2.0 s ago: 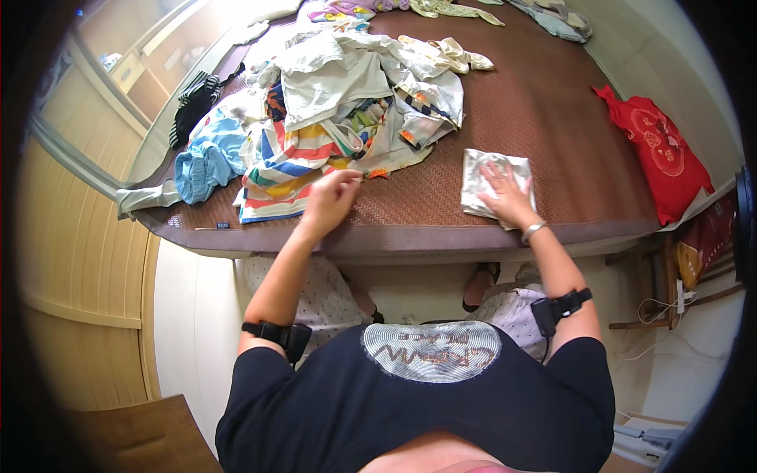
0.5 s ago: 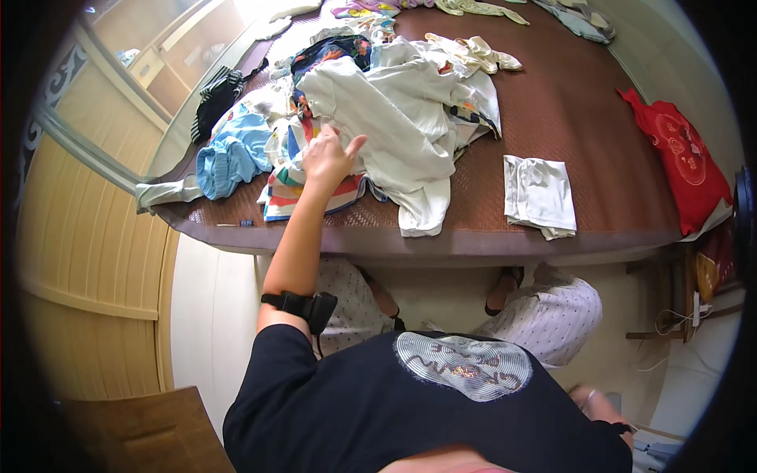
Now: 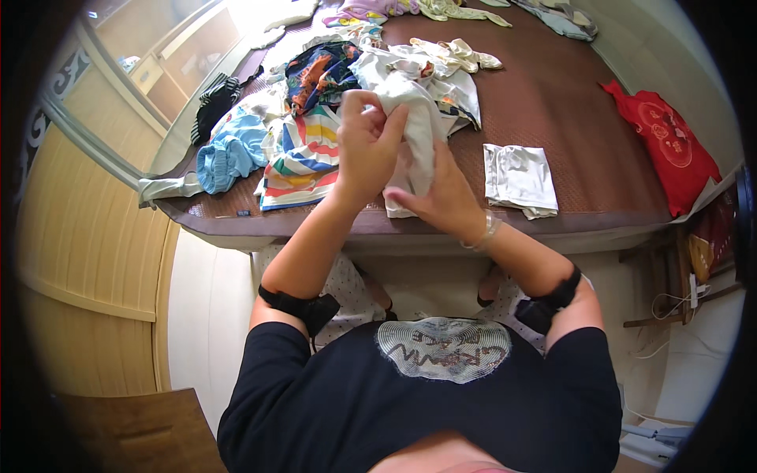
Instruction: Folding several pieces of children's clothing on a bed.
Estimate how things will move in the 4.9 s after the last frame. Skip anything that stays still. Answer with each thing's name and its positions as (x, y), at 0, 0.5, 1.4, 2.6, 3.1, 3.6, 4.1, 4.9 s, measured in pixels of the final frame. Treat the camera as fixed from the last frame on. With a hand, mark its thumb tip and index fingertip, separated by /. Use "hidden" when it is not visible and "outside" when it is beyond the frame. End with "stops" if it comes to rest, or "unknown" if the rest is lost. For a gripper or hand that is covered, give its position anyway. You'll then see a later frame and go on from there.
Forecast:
white T-shirt with faint print: (409, 130) (470, 177) (435, 178) (437, 195) (453, 201) (466, 225) (471, 195) (508, 165)
white T-shirt with light blue collar: (384, 69) (384, 69) (384, 69) (384, 69) (384, 69) (384, 69) (384, 69) (406, 124)
left hand: (398, 110)/(380, 106) (319, 154)/(316, 137) (411, 153)/(390, 104) (390, 212)/(396, 166) (371, 158)/(378, 150) (446, 194)/(456, 186) (452, 175)/(460, 176) (409, 174)/(399, 165)
right hand: (411, 176)/(426, 141) (565, 122)/(550, 117) (426, 149)/(418, 129) (496, 202)/(492, 175) (533, 164)/(532, 166) (468, 200)/(479, 172) (488, 185)/(486, 171) (477, 187)/(499, 143)

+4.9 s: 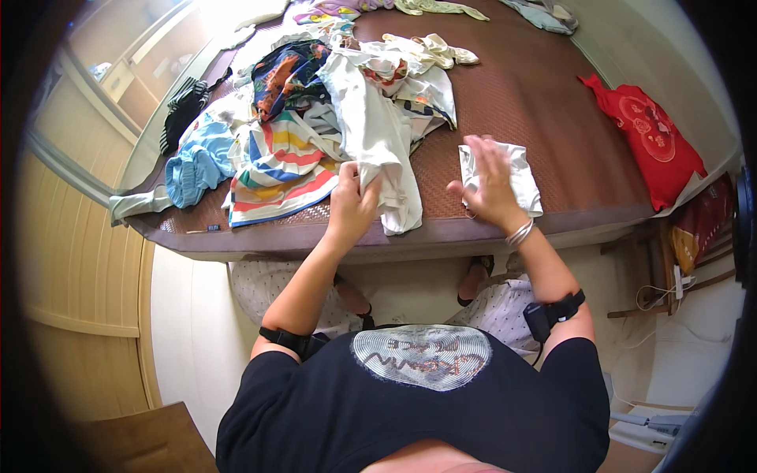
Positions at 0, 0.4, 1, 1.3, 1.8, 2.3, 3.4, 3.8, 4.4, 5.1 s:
white T-shirt with light blue collar: (374, 136) (422, 219) (359, 261) (381, 213) (380, 198) (386, 203) (367, 183) (379, 179) (399, 198) (503, 178)
multicolored striped T-shirt: (282, 169) (282, 169) (282, 169) (282, 169) (282, 169) (282, 169) (282, 169) (282, 169) (282, 169) (299, 176)
left hand: (381, 182)/(369, 172) (376, 199)/(370, 157) (247, 206)/(250, 187) (293, 157)/(267, 139) (275, 172)/(277, 179) (330, 172)/(313, 162) (300, 154)/(302, 164) (330, 154)/(330, 142) (387, 172)/(375, 158) (311, 202)/(313, 196)
right hand: (452, 192)/(476, 145) (453, 188)/(443, 179) (576, 162)/(552, 144) (477, 147)/(493, 139) (460, 148)/(471, 144) (423, 161)/(434, 154) (430, 175)/(443, 182) (438, 159)/(437, 138) (412, 213)/(420, 167) (514, 156)/(525, 146)

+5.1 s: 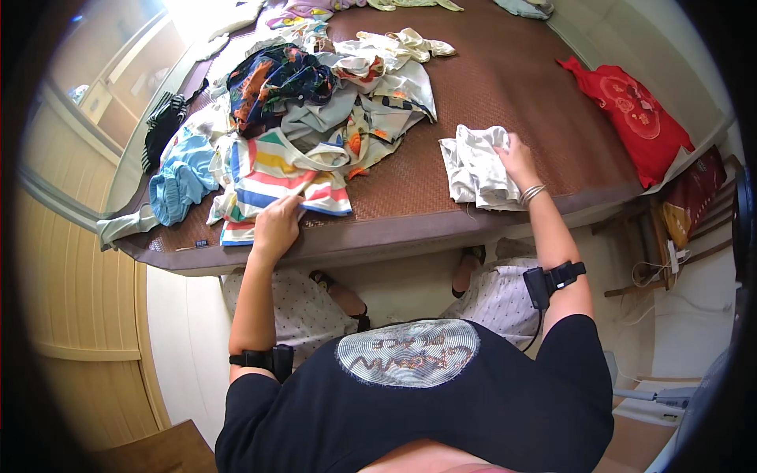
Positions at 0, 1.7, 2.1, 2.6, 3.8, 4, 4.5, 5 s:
multicolored striped T-shirt: (282, 183) (299, 265) (354, 306) (342, 206) (348, 204) (351, 229) (352, 240) (381, 270)
left hand: (296, 209)/(297, 202) (233, 203)/(235, 202) (218, 312)/(220, 284) (247, 193)/(230, 175) (274, 173)/(275, 159) (277, 249)/(289, 242) (291, 234)/(287, 231) (371, 253)/(372, 241)
right hand: (497, 144)/(508, 134) (352, 293)/(351, 249) (483, 217)/(470, 211) (427, 157)/(446, 143) (413, 162)/(410, 149) (434, 208)/(430, 201) (413, 240)/(413, 222) (416, 267)/(409, 257)

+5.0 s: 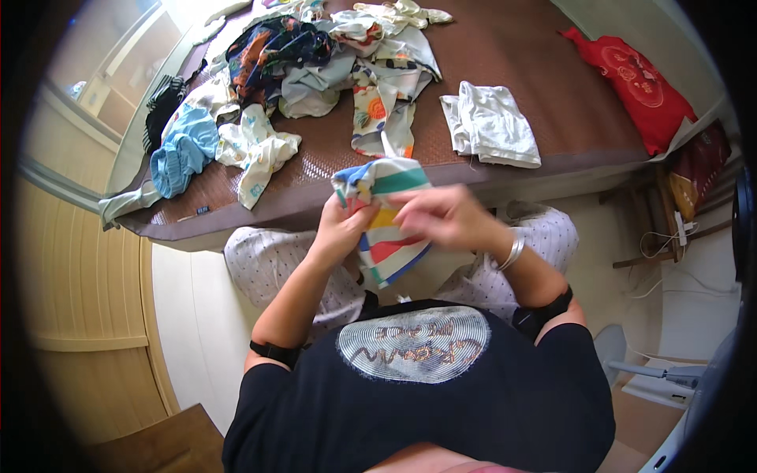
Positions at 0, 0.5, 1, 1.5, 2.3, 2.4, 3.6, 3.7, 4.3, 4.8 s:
folded white garment: (452, 124) (443, 122) (499, 85) (424, 139) hidden hidden hidden hidden hidden hidden
white T-shirt with light blue collar: (497, 124) (486, 119) (543, 63) (458, 122) (517, 111) stops
multicolored striped T-shirt: (384, 216) (412, 176) (467, 140) (465, 175) hidden hidden hidden hidden hidden hidden
cream top with colorful print: (384, 109) (384, 109) (384, 109) (378, 117) (311, 161) (313, 160) (401, 175) (406, 193) (392, 240) (362, 188)
left hand: (374, 204)/(375, 192) (373, 142)/(397, 145) (444, 132)/(412, 106) (343, 135)/(351, 127) (346, 198)/(339, 174) (346, 191)/(336, 167) (361, 253)/(359, 249) (374, 277)/(371, 272) (333, 195)/(336, 178) (280, 160)/(282, 127)
right hand: (421, 214)/(413, 205) (494, 119)/(492, 119) (567, 67)/(547, 65) (468, 118)/(480, 85) (374, 130)/(374, 124) (378, 120)/(373, 118) (439, 206)/(437, 211) (437, 205)/(432, 200) (433, 195)/(430, 180) (437, 142)/(414, 127)

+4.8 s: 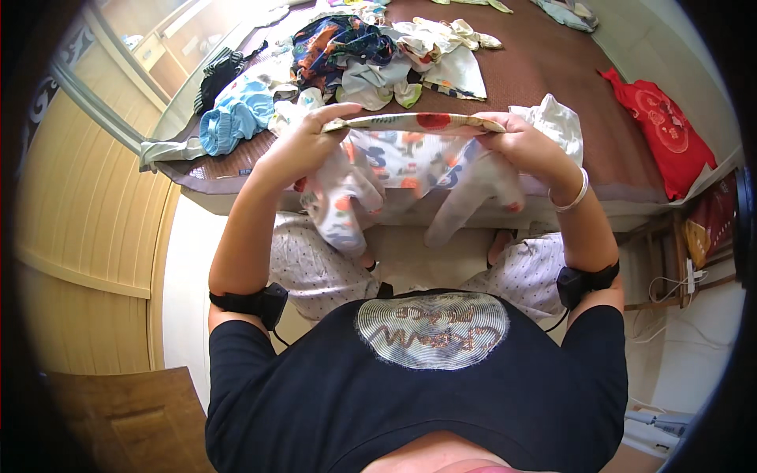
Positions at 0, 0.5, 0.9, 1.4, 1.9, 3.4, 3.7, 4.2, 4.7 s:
cream top with colorful print: (408, 166) (407, 145) (414, 174) (403, 210) (432, 160) (470, 117) stops
inside-out cream printed pants: (445, 65) (445, 65) (445, 65) (445, 65) (445, 65) (438, 56) (450, 70) (412, 189) (416, 166)
left hand: (339, 130)/(346, 104) (363, 111)/(338, 123) (414, 160)/(412, 125) (385, 181)/(399, 141) (423, 195)/(429, 173) (411, 152)/(411, 145) (429, 139)/(397, 98) (398, 142)/(408, 136) (373, 161)/(375, 128)
right hand: (477, 138)/(459, 123) (473, 120)/(476, 121) (437, 159)/(422, 140) (433, 247)/(407, 221) (472, 130)/(455, 145) (455, 86)/(457, 86) (498, 10)/(473, 2) (422, 127)/(421, 81) (446, 118)/(457, 130)

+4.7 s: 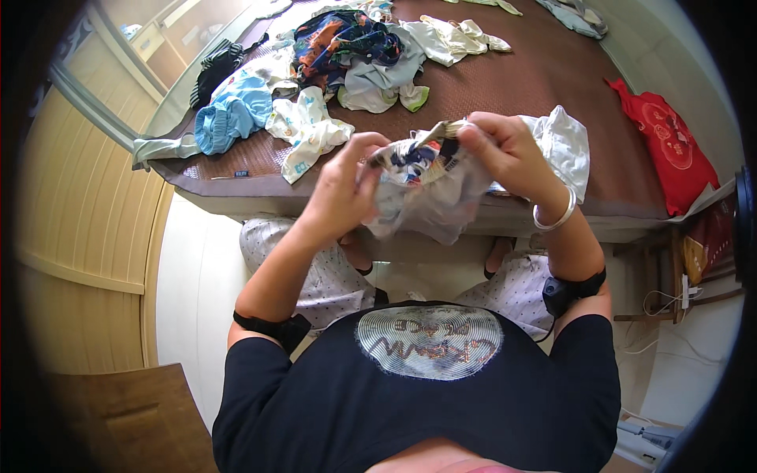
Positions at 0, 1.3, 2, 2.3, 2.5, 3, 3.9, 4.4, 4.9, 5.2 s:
white T-shirt with light blue collar: (561, 148) (561, 148) (562, 145) (577, 146) (593, 145) (601, 135) (603, 151) stops
cream top with colorful print: (488, 138) (488, 138) (489, 152) (518, 156) (539, 156) (548, 143) (562, 152) stops
inside-out cream printed pants: (423, 183) (401, 138) (423, 154) (457, 144) (480, 129) (486, 130) stops
gray shorts with dark patterned waistband: (382, 77) (382, 77) (382, 77) (382, 77) (382, 77) (413, 48) (335, 190) (455, 179) (460, 218) (484, 70)
left hand: (377, 174)/(381, 139) (384, 138)/(382, 100) (450, 185)/(445, 138) (487, 189)/(483, 151) (507, 171)/(504, 137) (382, 61)/(380, 52) (316, 133)/(342, 108) (395, 91)/(360, 98) (427, 174)/(441, 109) (433, 150)/(429, 130)
right hand: (460, 136)/(470, 147) (422, 79)/(416, 75) (503, 167)/(519, 137) (538, 172)/(543, 152) (564, 169)/(565, 146) (563, 145)/(569, 119) (397, 200)/(386, 172) (502, 83)/(510, 96) (462, 157)/(449, 101) outside

